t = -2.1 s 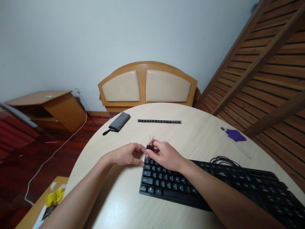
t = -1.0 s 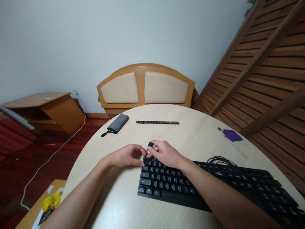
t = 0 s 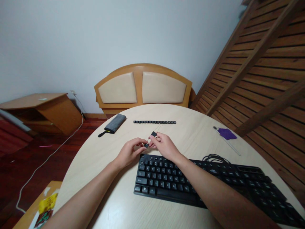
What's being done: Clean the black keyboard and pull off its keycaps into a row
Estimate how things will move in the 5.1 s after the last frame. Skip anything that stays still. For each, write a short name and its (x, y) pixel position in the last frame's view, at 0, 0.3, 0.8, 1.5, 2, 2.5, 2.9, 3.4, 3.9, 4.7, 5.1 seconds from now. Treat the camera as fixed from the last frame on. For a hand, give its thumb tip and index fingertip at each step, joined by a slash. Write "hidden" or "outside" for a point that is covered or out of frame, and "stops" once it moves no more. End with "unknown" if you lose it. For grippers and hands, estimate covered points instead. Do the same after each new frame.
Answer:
black keycap: (146, 146) (148, 148) (143, 138) (132, 124) stops
left hand: (146, 148)/(148, 144) (147, 149)/(150, 146) (143, 141)/(143, 138) (131, 125)/(131, 124) stops

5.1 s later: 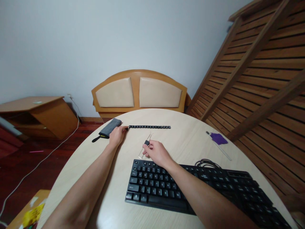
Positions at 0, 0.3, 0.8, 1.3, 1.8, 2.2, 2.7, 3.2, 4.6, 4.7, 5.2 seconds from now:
wire keycap puller with dark handle: (147, 143) (147, 143) (143, 145) (141, 151) (141, 155) (138, 159) (139, 160) (139, 160) (147, 150) stops
left hand: (125, 130)/(128, 127) (126, 130)/(127, 126) (129, 138)/(130, 135) (131, 157)/(138, 157) (134, 162)/(139, 165) (136, 161)/(137, 167) (136, 163)/(137, 167) (135, 170)/(138, 168) (139, 165)/(141, 162) (139, 164)/(141, 160) (138, 165)/(143, 161)
right hand: (142, 145)/(143, 149) (143, 145)/(143, 149) (139, 148)/(138, 149) (138, 154)/(137, 155) (138, 159)/(140, 160) (137, 163)/(138, 165) (137, 164)/(137, 165) (137, 164)/(141, 166) (143, 153)/(141, 159) stops

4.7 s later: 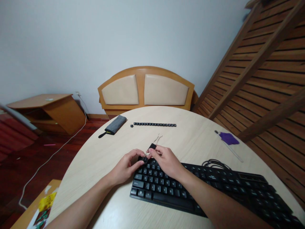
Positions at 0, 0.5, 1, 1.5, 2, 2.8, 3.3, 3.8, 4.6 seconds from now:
black keycap: (145, 160) (146, 160) (146, 161) (141, 131) (135, 126) stops
left hand: (144, 161)/(146, 157) (143, 162)/(148, 158) (143, 162)/(149, 160) (140, 133)/(141, 131) (135, 127)/(136, 125) (134, 127)/(136, 125) (134, 127)/(135, 125) (133, 127)/(135, 125) (142, 157)/(144, 151)

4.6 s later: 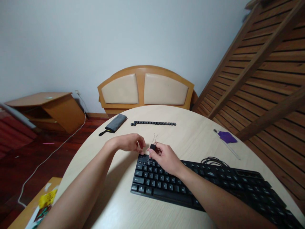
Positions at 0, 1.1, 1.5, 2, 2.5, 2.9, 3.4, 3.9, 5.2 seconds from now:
wire keycap puller with dark handle: (153, 147) (151, 152) (154, 148) (155, 147) (159, 142) (163, 136) (165, 133) stops
black keycap: hidden hidden hidden hidden (152, 153) (155, 146) (157, 143) (157, 142) (144, 124)
left hand: (143, 155)/(144, 149) (143, 163)/(144, 157) (146, 157)/(147, 152) (146, 153)/(148, 151) (152, 158)/(151, 151) (154, 148)/(153, 146) (156, 144)/(159, 143) (157, 143)/(159, 142) (145, 124)/(146, 123)
right hand: (149, 150)/(149, 154) (148, 155)/(153, 162) (152, 152)/(154, 159) (152, 150)/(158, 158) (154, 146)/(152, 151) (158, 137)/(155, 142) (159, 135)/(158, 140) stops

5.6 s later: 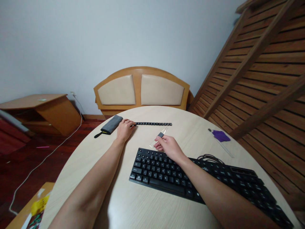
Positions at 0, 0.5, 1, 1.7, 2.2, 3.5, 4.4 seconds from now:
wire keycap puller with dark handle: (161, 135) (161, 135) (160, 135) (160, 136) (157, 140) (153, 145) (153, 145)
left hand: (135, 126)/(137, 125) (133, 126)/(135, 125) (133, 126)/(135, 125) (135, 127)/(136, 124) (147, 151)/(147, 147) (144, 151)/(143, 152) (144, 151)/(143, 152)
right hand: (154, 136)/(155, 141) (155, 137)/(155, 142) (155, 137)/(154, 142) (154, 138)/(154, 143) (151, 142)/(150, 142) (149, 148)/(145, 147) (149, 145)/(148, 153)

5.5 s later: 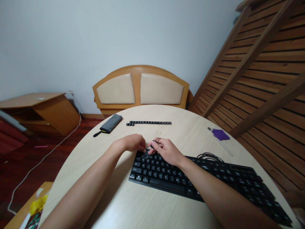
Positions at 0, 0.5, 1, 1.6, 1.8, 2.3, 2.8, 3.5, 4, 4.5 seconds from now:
wire keycap puller with dark handle: (154, 144) (155, 144) (154, 146) (153, 146) (152, 148) (153, 146) (154, 148) (154, 145) (161, 135) (163, 132)
black keycap: (148, 156) (148, 156) hidden hidden hidden hidden hidden (149, 155) (152, 146) (153, 141)
left hand: (144, 151)/(143, 152) (144, 151)/(143, 151) (144, 151)/(142, 152) (144, 151)/(141, 152) (145, 150)/(142, 152) (144, 151)/(142, 152) (144, 151)/(144, 151) (144, 151)/(144, 151) (145, 151)/(147, 149) (153, 143)/(153, 141)
right hand: (150, 142)/(147, 147) (150, 144)/(147, 148) (149, 146)/(149, 155) (148, 148)/(148, 155) (148, 150)/(149, 154) (148, 148)/(148, 157) (150, 149)/(148, 155) (150, 148)/(153, 154) (155, 137)/(153, 141) (157, 132)/(154, 136)

